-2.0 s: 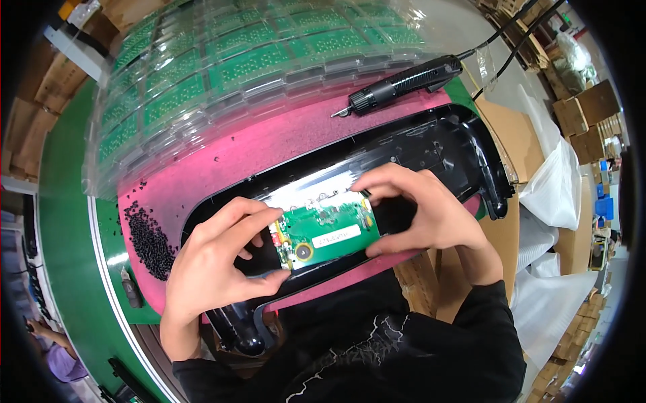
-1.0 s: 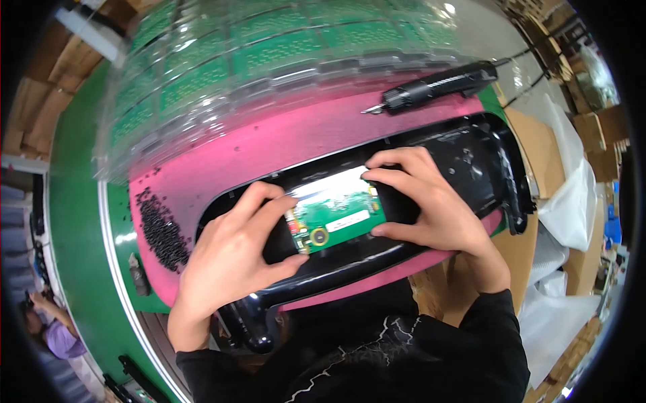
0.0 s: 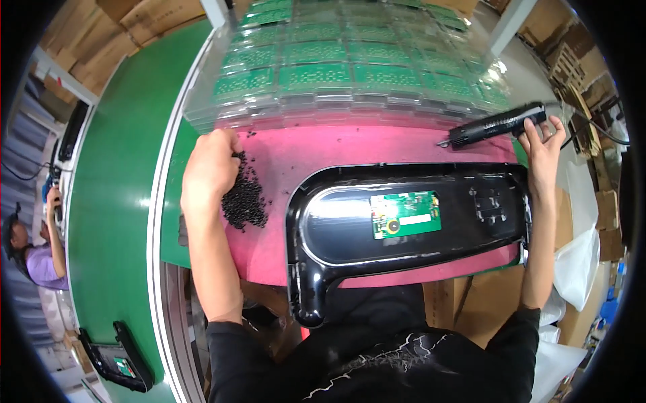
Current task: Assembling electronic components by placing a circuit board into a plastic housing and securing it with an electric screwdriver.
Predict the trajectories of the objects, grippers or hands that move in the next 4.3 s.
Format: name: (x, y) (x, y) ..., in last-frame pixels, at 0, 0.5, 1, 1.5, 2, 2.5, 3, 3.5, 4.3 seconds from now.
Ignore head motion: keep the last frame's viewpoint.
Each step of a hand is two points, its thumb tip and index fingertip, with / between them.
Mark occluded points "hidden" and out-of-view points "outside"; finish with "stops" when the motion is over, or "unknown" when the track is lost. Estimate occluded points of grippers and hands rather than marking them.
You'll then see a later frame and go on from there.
black electric screwdriver: (495, 126) (500, 129) (500, 167) (510, 184) (518, 187) (523, 191) (538, 173) (525, 162) (517, 206)
pinch of small black screws: hidden (287, 125) (375, 188) (378, 192) (379, 200) (376, 201) (365, 202) (367, 219) (388, 221)
left hand: (232, 162)/(235, 148) (281, 133)/(283, 124) (360, 184)/(367, 166) (379, 210)/(385, 177) (376, 207)/(382, 185) (369, 196)/(373, 187) (361, 202)/(371, 196) (357, 220)/(369, 216) (383, 217)/(390, 211)
right hand: (531, 121)/(543, 115) (547, 113)/(517, 88) (575, 174)/(534, 112) (582, 224)/(552, 132) (574, 248)/(554, 142) (573, 250)/(555, 143) (566, 181)/(523, 137) (525, 157)/(494, 135) (591, 222)/(551, 173)

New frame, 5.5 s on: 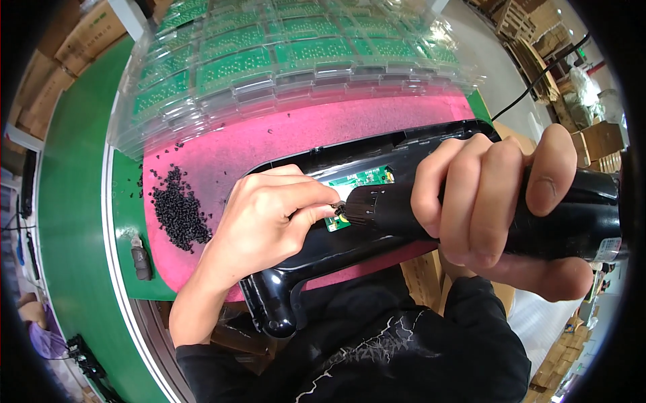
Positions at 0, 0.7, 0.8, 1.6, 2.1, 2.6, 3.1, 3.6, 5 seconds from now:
black electric screwdriver: (485, 210) (446, 130) (445, 129) (476, 181) (485, 189) (417, 186) (457, 189) (515, 164) (483, 148)
left hand: (323, 207)/(329, 198) (318, 185)/(305, 188) (316, 187)/(306, 188) (330, 205)/(329, 192) (330, 208)/(322, 195) (310, 183)/(314, 175) (320, 221)/(323, 205) (335, 232)/(339, 184) (325, 213)/(330, 177)
right hand: (565, 299)/(553, 192) (424, 160)/(381, 110) (414, 158)/(376, 111) (584, 236)/(532, 151) (574, 245)/(507, 158) (356, 272)/(337, 189) (460, 278)/(440, 183) (550, 196)/(496, 145) (497, 175)/(448, 131)

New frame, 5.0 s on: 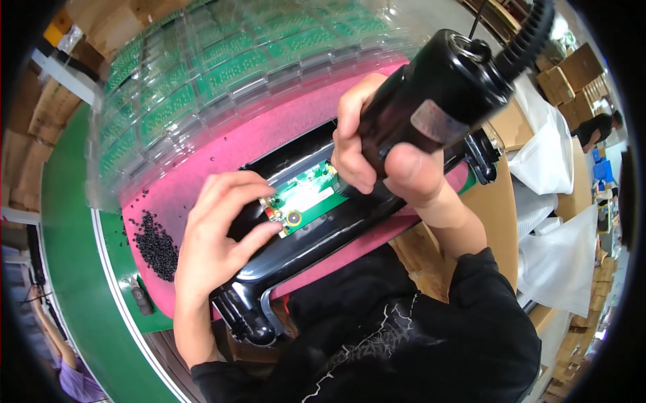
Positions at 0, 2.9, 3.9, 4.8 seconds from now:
black electric screwdriver: (419, 111) (361, 79) stops
black plastic housing: hidden (530, 119) (350, 208) (331, 212)
green circuit board: hidden hidden outside (212, 43)
right hand: (388, 145)/(342, 112) (579, 173)/(573, 174) outside (313, 113)/(255, 39)

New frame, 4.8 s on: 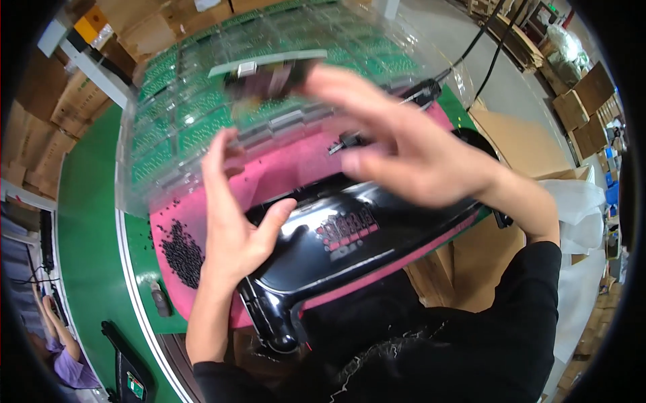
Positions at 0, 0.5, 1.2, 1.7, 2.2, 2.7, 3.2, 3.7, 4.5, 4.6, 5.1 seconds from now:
black electric screwdriver: (404, 104) (404, 104) (404, 104) (404, 104) (404, 104) (404, 104) (399, 102) (398, 110) (445, 198) (442, 201) (441, 204)
green circuit board: (268, 79) (353, 257) (354, 235) (347, 220) (347, 219) (347, 230) stops
left hand: (286, 197)/(235, 134) (319, 273)/(343, 244) (321, 271)/(321, 218) (316, 262)/(313, 213) (321, 265)/(315, 213) (265, 203)/(256, 185) (186, 224)/(180, 212) (230, 197)/(231, 188) (317, 232)/(316, 214) (319, 233)/(318, 217) (325, 237)/(324, 220)
right hand: (353, 153)/(309, 82) (385, 243)/(386, 222) (398, 254)/(381, 204) (388, 234)/(374, 191) (389, 233)/(375, 190) (425, 190)/(416, 136) (431, 73)/(443, 54) (447, 72)/(396, 52) (578, 174)/(515, 121) (580, 184)/(512, 123) (567, 209)/(487, 139)

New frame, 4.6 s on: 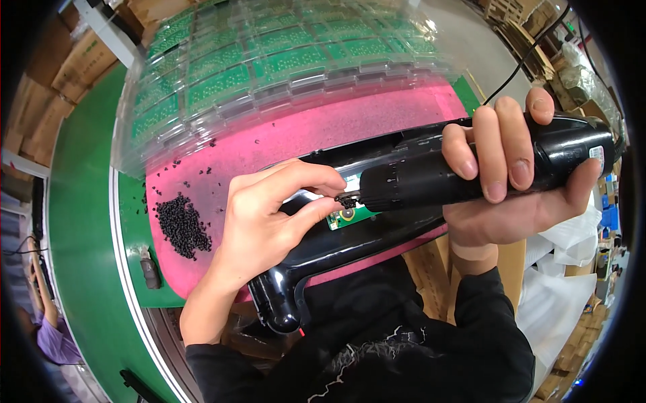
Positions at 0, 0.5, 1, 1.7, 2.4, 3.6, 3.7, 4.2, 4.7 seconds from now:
black electric screwdriver: (479, 166) (482, 167) (503, 134) (474, 118) (475, 177) (440, 138) (433, 137) (403, 107) (433, 137)
left hand: (333, 200)/(336, 181) (338, 206)/(341, 186) (320, 189)/(317, 185) (330, 215)/(326, 209) (335, 192)/(331, 208) (307, 177)/(311, 177) (310, 180)/(311, 180) (310, 176)/(298, 187) (321, 196)/(314, 192)
right hand: (601, 164)/(549, 96) (590, 186)/(530, 104) (559, 130)/(488, 89) (460, 103)/(419, 95) (582, 201)/(530, 138) (518, 145)/(415, 106) (500, 139)/(400, 107) (365, 131)/(324, 116) (502, 133)/(395, 103)

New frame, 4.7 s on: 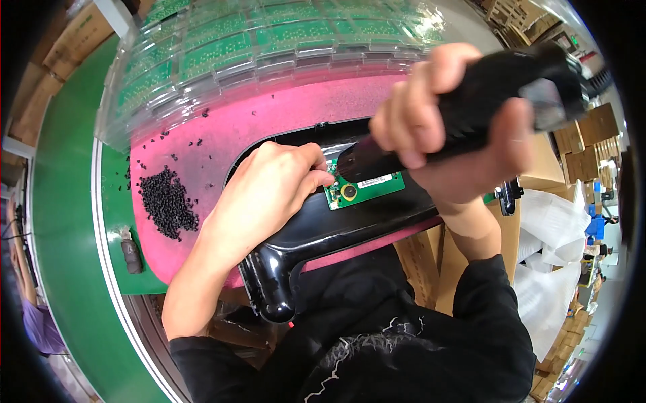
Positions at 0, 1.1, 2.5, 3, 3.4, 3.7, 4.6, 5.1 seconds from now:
black electric screwdriver: (459, 113) (467, 152) (510, 156) (506, 156) (498, 142) (492, 137) (416, 79) (416, 79)
black plastic housing: (361, 210) (361, 210) (378, 188) (378, 186) (368, 189) (364, 194) outside hidden
white foam wrapping sheet: hidden hidden hidden hidden hidden hidden (554, 228) (541, 235)
left hand: (322, 173)/(314, 169) (315, 152)/(323, 132) (340, 219)/(318, 131) (293, 144)/(280, 131) (289, 143)/(285, 122) (291, 161)/(287, 135) (209, 226)/(187, 192) (122, 207)/(106, 186)
right hand: (538, 112)/(429, 70) (480, 224)/(375, 148) (573, 179)/(505, 120) (564, 174)/(496, 124) (541, 155)/(463, 116) (523, 131)/(462, 107) (532, 214)/(559, 213) (524, 233)/(527, 241)

